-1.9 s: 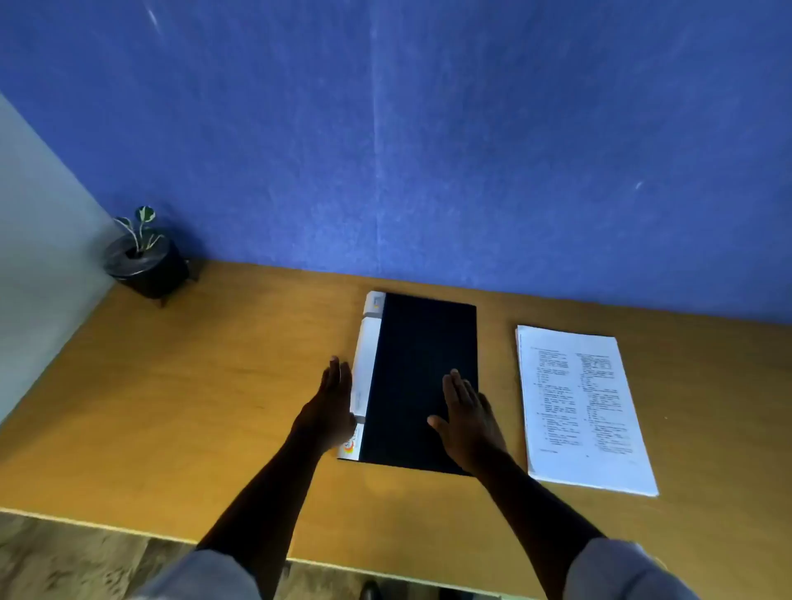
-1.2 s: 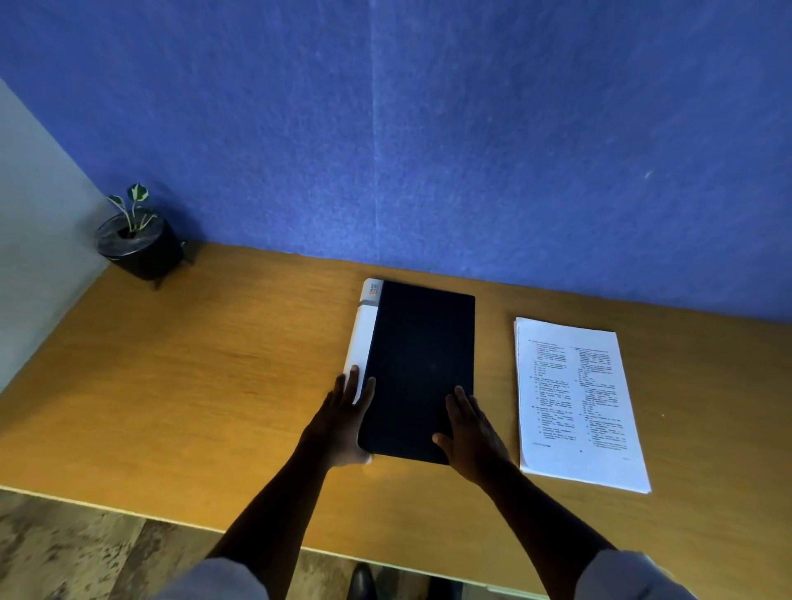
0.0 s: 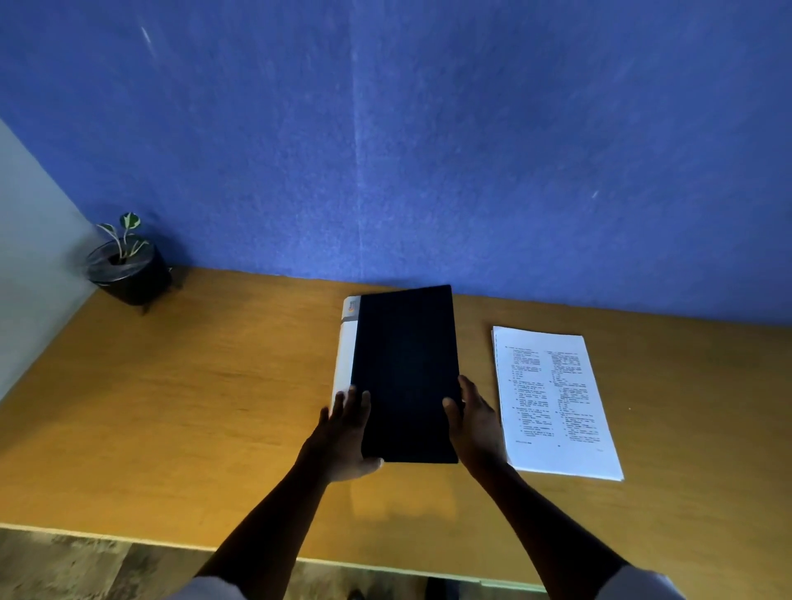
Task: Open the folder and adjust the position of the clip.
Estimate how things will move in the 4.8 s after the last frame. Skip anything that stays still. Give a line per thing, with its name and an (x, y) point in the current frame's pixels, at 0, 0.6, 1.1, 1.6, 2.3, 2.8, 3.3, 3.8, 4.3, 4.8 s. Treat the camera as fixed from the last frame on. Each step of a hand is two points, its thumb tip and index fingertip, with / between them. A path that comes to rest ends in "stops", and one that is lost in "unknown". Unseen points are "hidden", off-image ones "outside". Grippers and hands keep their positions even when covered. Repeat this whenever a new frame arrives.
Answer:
black folder: (398, 374) (384, 370) (372, 374) (335, 367) stops
left hand: (384, 460)/(367, 389) (383, 424)/(383, 383) (311, 398)/(314, 423) (247, 410)/(260, 414) (226, 430)/(232, 453) (285, 400)/(285, 407) (339, 376)/(314, 374) (347, 376)/(311, 372) stops
right hand: (448, 398)/(461, 375) (437, 377)/(439, 359) (406, 438)/(415, 409) (409, 441)/(421, 401) (411, 444)/(421, 399) (408, 444)/(418, 395) stops

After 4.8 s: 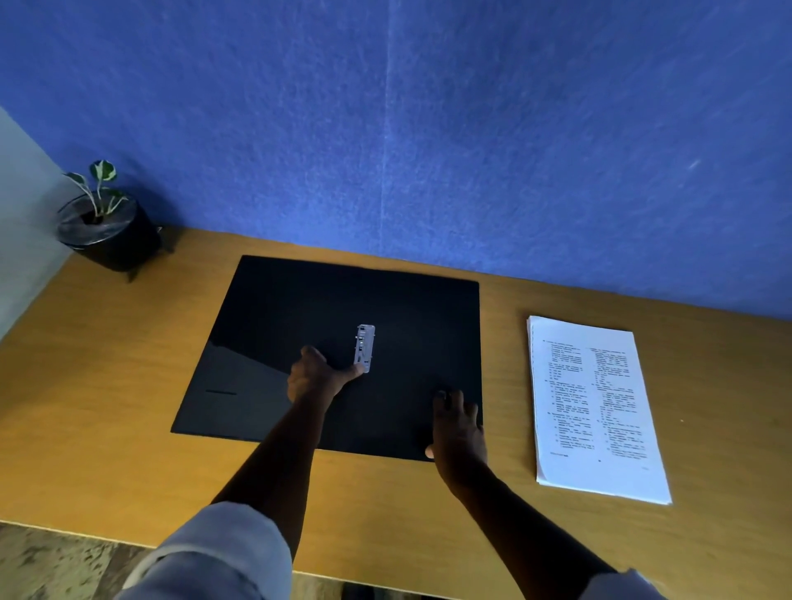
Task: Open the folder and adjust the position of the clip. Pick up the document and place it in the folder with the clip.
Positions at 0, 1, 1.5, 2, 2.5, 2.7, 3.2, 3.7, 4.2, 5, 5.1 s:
left hand: (364, 370)/(321, 362) (363, 360)/(336, 356) (362, 326)/(363, 327) (362, 324)/(363, 326) (357, 330)/(358, 332) (349, 340)/(351, 343) (382, 390)/(385, 395) (476, 398)/(478, 402) (532, 392)/(529, 382) (554, 378)/(542, 381) (556, 378)/(545, 381)
right hand: (429, 446)/(440, 391) (429, 445)/(441, 391) (430, 443)/(440, 390) (433, 443)/(440, 389) (437, 441)/(440, 390) (436, 438)/(440, 388) (426, 445)/(445, 389) (516, 421)/(536, 383) (596, 411)/(625, 379) (602, 419)/(639, 385) (601, 419)/(640, 384)

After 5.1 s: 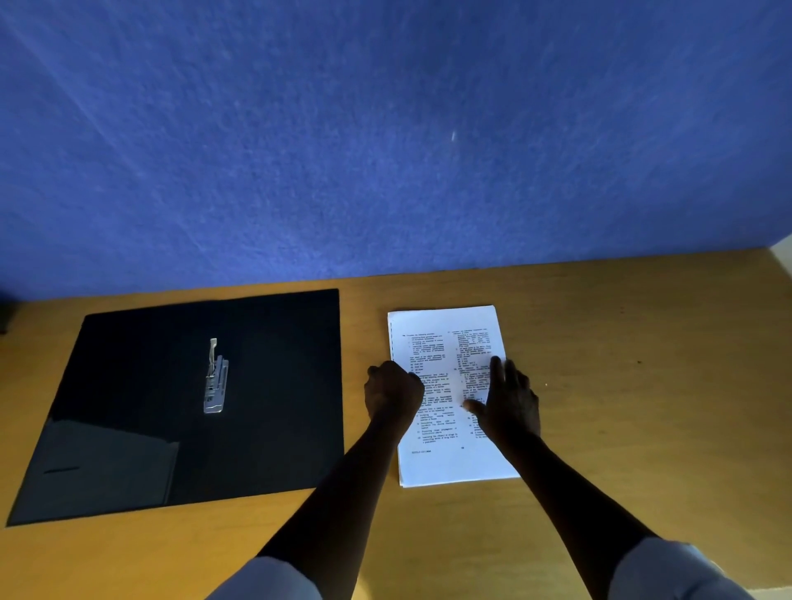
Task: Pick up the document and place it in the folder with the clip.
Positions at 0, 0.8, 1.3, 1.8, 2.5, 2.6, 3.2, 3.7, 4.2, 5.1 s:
stack of printed papers: (452, 393) (453, 393) (454, 391) (454, 391) (443, 325) (441, 320) (426, 335) (428, 329) (427, 328) (341, 363)
left hand: (406, 373)/(402, 378) (414, 373)/(389, 364) (418, 374)/(415, 374) (416, 379)/(409, 371) (383, 336)/(385, 326) (377, 332)/(378, 321) (361, 349)/(362, 337) (361, 347)/(362, 340) (358, 346)/(361, 342) (280, 365)/(280, 360)
right hand: (463, 403)/(497, 358) (464, 403)/(495, 357) (465, 402)/(495, 358) (463, 404)/(496, 358) (483, 339)/(487, 325) (482, 336)/(485, 324) (471, 350)/(473, 332) (474, 348)/(474, 331) (475, 351)/(475, 335) (391, 368)/(390, 360)

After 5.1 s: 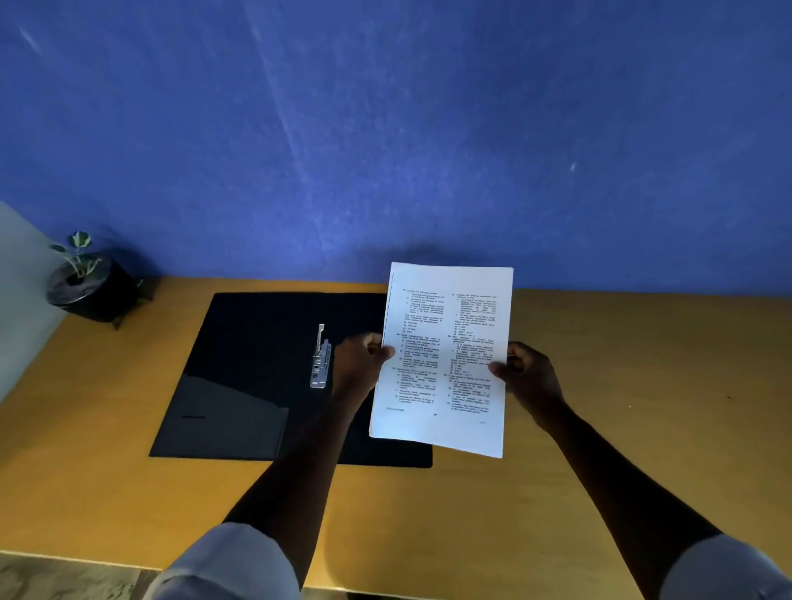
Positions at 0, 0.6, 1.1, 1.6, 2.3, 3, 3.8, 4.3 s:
stack of printed papers: (444, 355) (393, 374) (380, 375) (370, 374) stops
left hand: (391, 349)/(390, 346) (336, 386)/(335, 380) (324, 386)/(323, 382) (313, 384)/(316, 383) (308, 383)/(317, 381) (304, 380)/(314, 377) (299, 404)/(308, 404) (318, 419)/(311, 405)
right hand: (491, 365)/(491, 358) (434, 379)/(433, 370) (417, 377)/(417, 369) (408, 374)/(407, 363) (415, 380)/(422, 365) (423, 381)/(423, 366) (427, 408)/(427, 396) (407, 429)/(423, 395)

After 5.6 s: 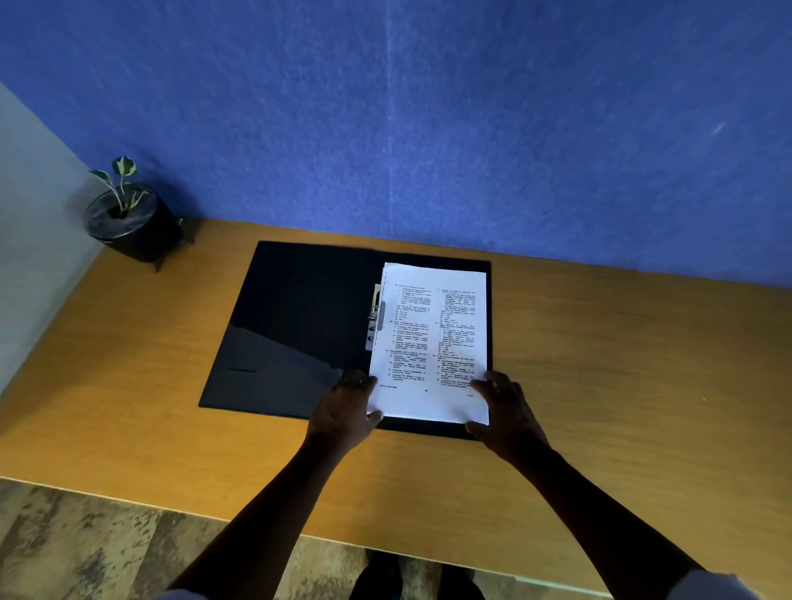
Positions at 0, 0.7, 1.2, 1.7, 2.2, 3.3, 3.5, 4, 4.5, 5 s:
right hand: (467, 429)/(474, 385) (469, 347)/(485, 317) (438, 289)/(445, 254) unknown

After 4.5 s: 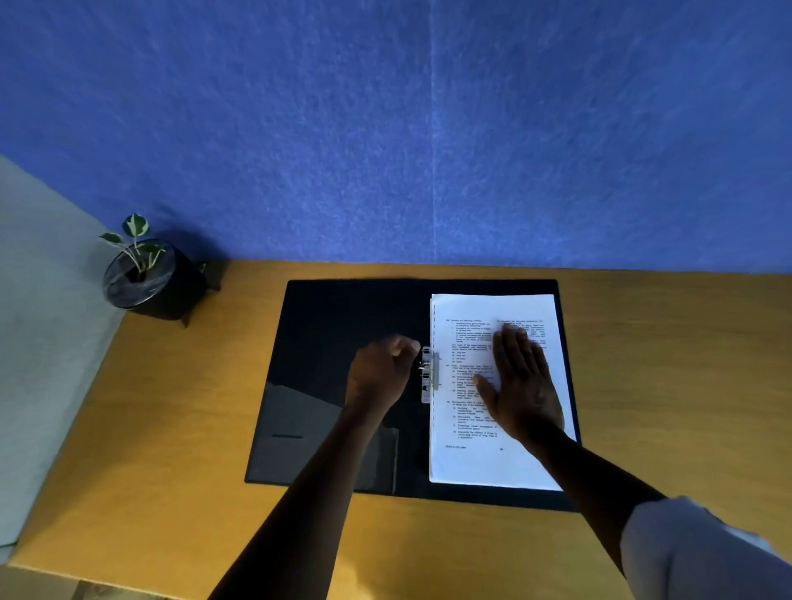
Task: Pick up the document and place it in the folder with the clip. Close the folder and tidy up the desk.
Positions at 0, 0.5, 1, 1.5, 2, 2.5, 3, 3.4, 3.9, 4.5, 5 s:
left hand: (413, 343)/(415, 347) (431, 376)/(413, 384) (436, 395)/(391, 401) (438, 399)/(395, 401) (435, 398)/(397, 401) (435, 396)/(398, 404) (328, 387)/(310, 376) (339, 450)/(311, 438) (373, 496)/(349, 498) (327, 476)/(353, 488) (211, 475)/(265, 447)

